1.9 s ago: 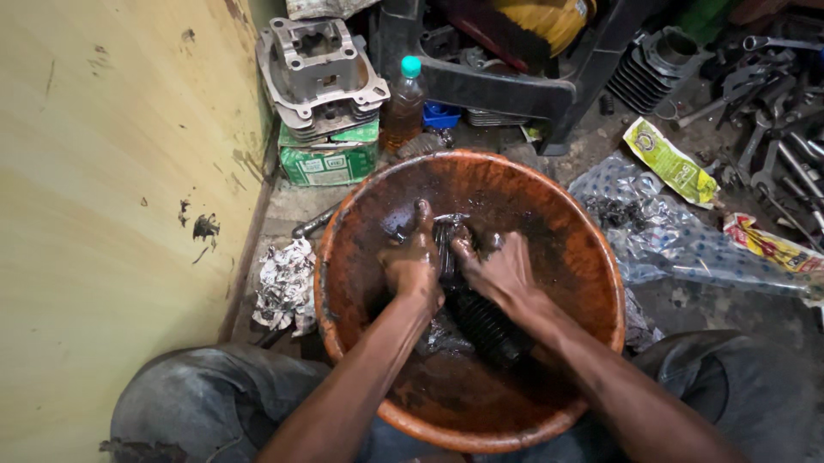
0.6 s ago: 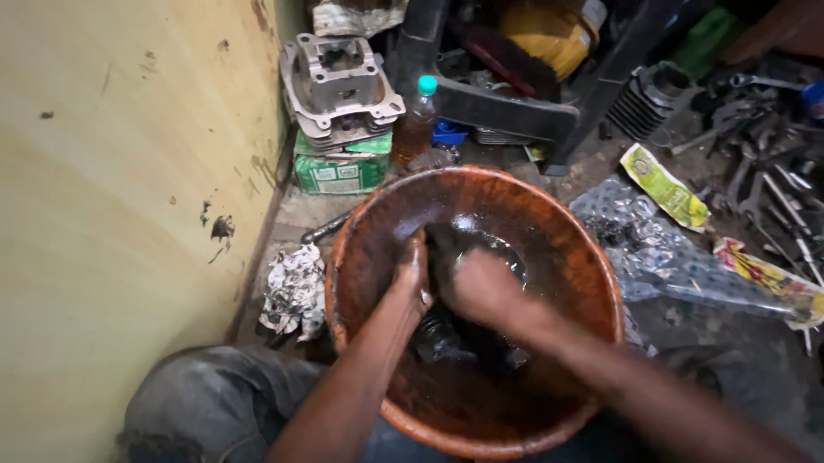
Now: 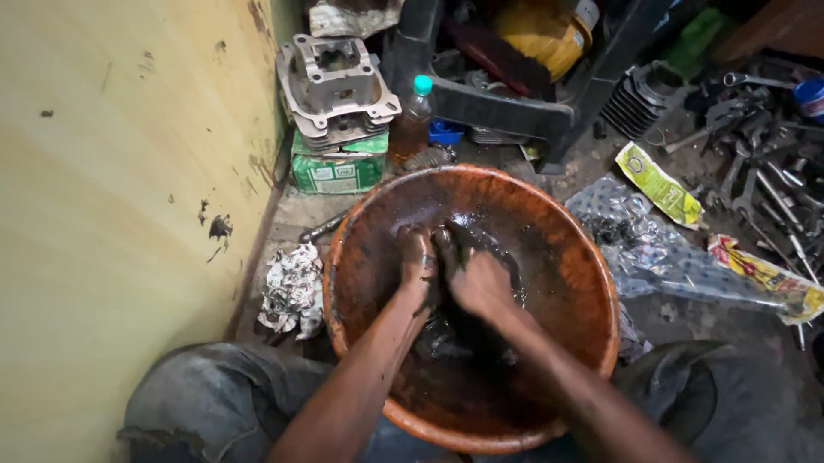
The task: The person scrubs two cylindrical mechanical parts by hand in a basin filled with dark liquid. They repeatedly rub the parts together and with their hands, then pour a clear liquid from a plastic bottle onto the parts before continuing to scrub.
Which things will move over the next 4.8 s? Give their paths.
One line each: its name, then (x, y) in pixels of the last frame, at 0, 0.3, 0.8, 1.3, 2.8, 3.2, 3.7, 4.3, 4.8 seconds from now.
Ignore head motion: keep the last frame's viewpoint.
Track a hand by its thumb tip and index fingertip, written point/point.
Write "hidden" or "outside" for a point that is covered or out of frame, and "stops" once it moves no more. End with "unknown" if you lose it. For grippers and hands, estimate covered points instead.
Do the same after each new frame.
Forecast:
black ribbed rubber boot: (440, 257) (445, 264) (455, 260) (454, 247) (459, 257) (451, 256) (427, 300) (459, 258) (413, 239)
left hand: (436, 232)/(446, 233) (439, 228)/(450, 229) (437, 222)/(425, 218) (453, 279)/(447, 217) (445, 280)/(445, 261) (448, 281)/(441, 243) (428, 278)/(450, 260) (478, 284)/(439, 226) (389, 207)/(414, 215)
right hand: (452, 251)/(460, 240) (456, 248)/(457, 239) (468, 235)/(452, 235) (472, 249)/(468, 225) (486, 260)/(476, 254) (480, 266)/(474, 267) (496, 275)/(482, 269) (483, 249)/(484, 243) (485, 252)/(495, 253)

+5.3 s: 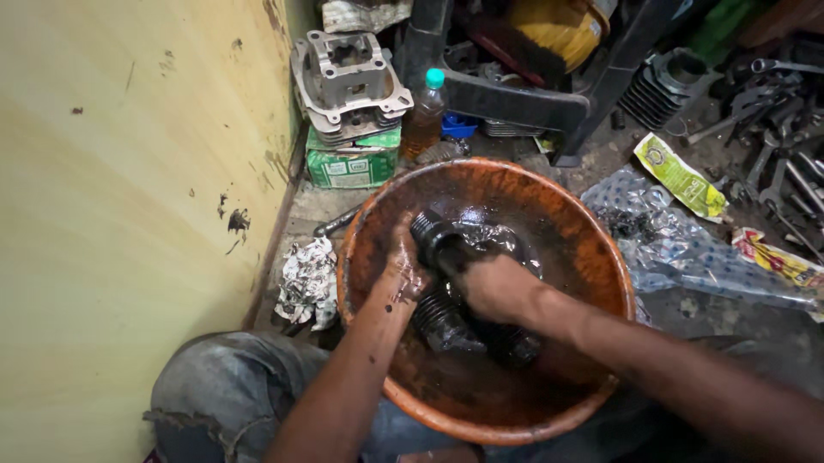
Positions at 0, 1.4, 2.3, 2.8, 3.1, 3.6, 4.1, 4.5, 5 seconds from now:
black ribbed rubber boot: (436, 239) (428, 220) (438, 233) (444, 230) (449, 225) (451, 229) (457, 238) (457, 235) (447, 229)
left hand: (415, 207)/(442, 213) (398, 201)/(427, 192) (414, 203)/(442, 211) (426, 195)/(448, 197) (424, 187)/(446, 186) (421, 196)/(449, 203) (451, 204)/(459, 210) (448, 196)/(465, 207) (436, 195)/(451, 191)
right hand: (474, 289)/(471, 286) (499, 257)/(486, 246) (458, 270)/(461, 262) (461, 299)/(466, 278) (479, 276)/(487, 277) (464, 277)/(447, 243) (467, 294)/(450, 259) (467, 295)/(458, 266) (482, 250)/(474, 247)

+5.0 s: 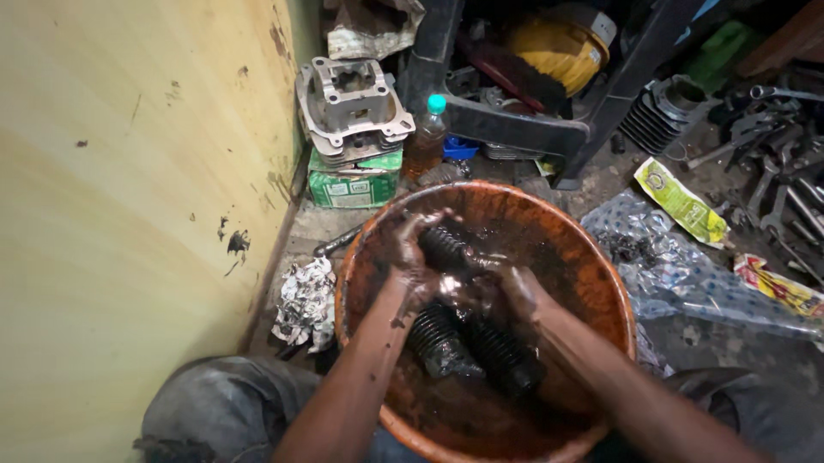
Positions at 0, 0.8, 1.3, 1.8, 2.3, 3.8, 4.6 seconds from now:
black ribbed rubber boot: (444, 248) (463, 262) (443, 277) (440, 262) (456, 267) (465, 261) (464, 269)
left hand: (433, 215)/(448, 211) (441, 225)/(453, 238) (435, 227)/(436, 241) (443, 228)/(437, 228) (471, 284)/(468, 249) (479, 281)/(470, 230) (476, 293)/(468, 239)
right hand: (479, 269)/(471, 265) (471, 290)/(467, 250) (516, 293)/(496, 271) (524, 317)/(516, 306) (526, 298)/(531, 284) (505, 270)/(496, 250) (498, 272)/(489, 243)

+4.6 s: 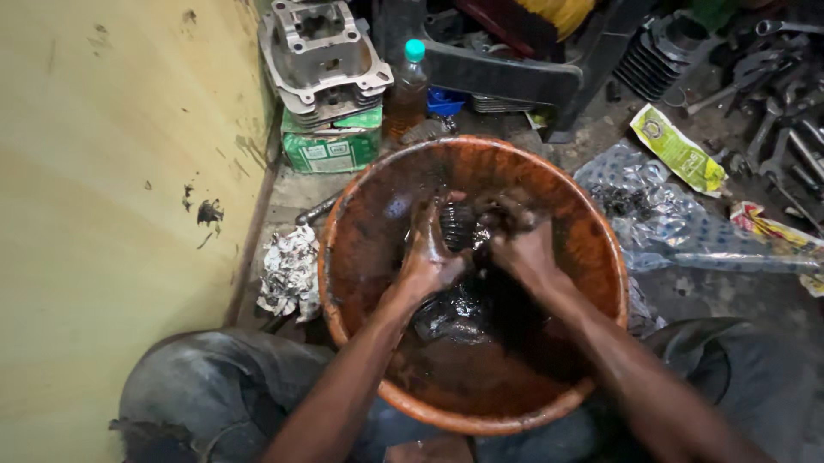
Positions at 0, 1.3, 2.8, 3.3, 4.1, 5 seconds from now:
small scrubbing brush: hidden (498, 226) (516, 220) (477, 229) (494, 252) (497, 215)
left hand: (466, 253)/(457, 197) (476, 247)/(455, 190) (476, 241)/(454, 181) (471, 254)/(459, 193) (452, 265)/(448, 216) (447, 233)/(427, 186)
right hand: (489, 231)/(479, 201) (499, 217)/(496, 201) (511, 226)/(510, 201) (479, 231)/(465, 207) (482, 262)/(475, 242) (486, 219)/(488, 206)

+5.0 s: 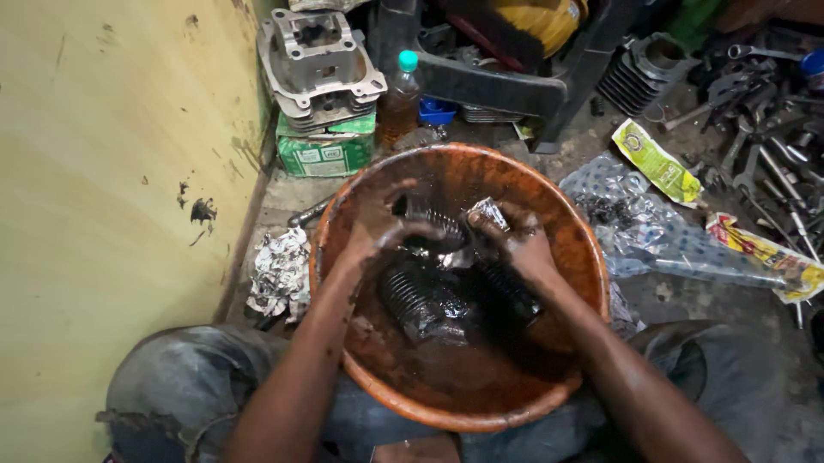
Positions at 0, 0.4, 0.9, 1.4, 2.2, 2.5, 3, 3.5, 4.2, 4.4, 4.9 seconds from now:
black ribbed rubber boot: (433, 226) (424, 246) (420, 235) (422, 234) (431, 237) (425, 232) (435, 233) (430, 230) (435, 247) (437, 249) (437, 242)
small scrubbing brush: (487, 216) (458, 240) (464, 246) (458, 246) (462, 240) (460, 237) (477, 231) (488, 240) (463, 233) (458, 239) (472, 226)
left hand: (438, 234)/(420, 190) (406, 191)/(432, 216) (383, 198)/(392, 216) (385, 203)/(395, 222) (391, 193)/(415, 206) (397, 195)/(424, 215) (399, 188)/(436, 210) (400, 178)/(439, 207) (429, 211)/(418, 216) (435, 205)/(413, 207) (429, 203)/(418, 209)
right hand: (475, 220)/(478, 208) (456, 251)/(473, 226) (463, 262)/(443, 235) (461, 266)/(436, 242) (463, 245)/(451, 227) (463, 248)/(446, 229) (477, 238)/(466, 219) (492, 248)/(494, 230) (468, 238)/(452, 225) (468, 251)/(445, 232) (467, 236)/(457, 220)

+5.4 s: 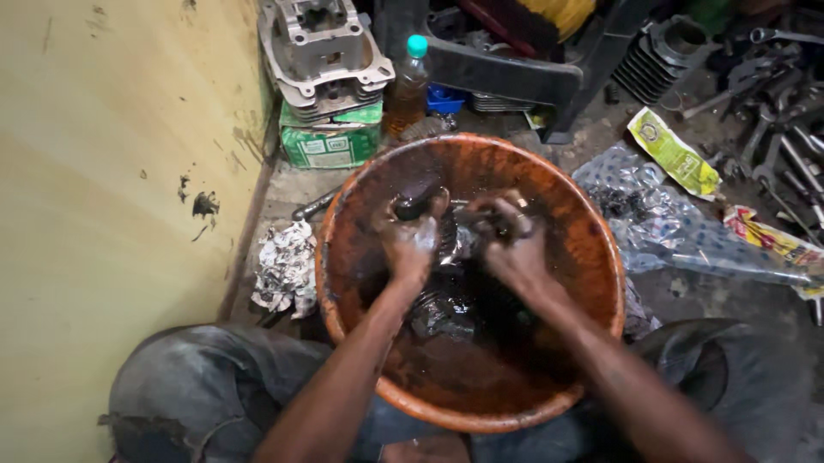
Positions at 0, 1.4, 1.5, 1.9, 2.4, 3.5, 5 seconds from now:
small scrubbing brush: (487, 221) (473, 212) (477, 212) (471, 227) (480, 226) (478, 233) (466, 239)
left hand: (438, 201)/(413, 194) (424, 195)/(436, 200) (426, 196)/(438, 202) (431, 200)/(414, 194) (425, 203)/(427, 200) (411, 201)/(407, 195) (401, 204)/(391, 199)
right hand: (481, 227)/(473, 210) (474, 226)/(460, 208) (469, 224)/(461, 208) (473, 241)/(463, 212) (486, 244)/(465, 220) (466, 240)/(468, 225) (473, 249)/(448, 229)

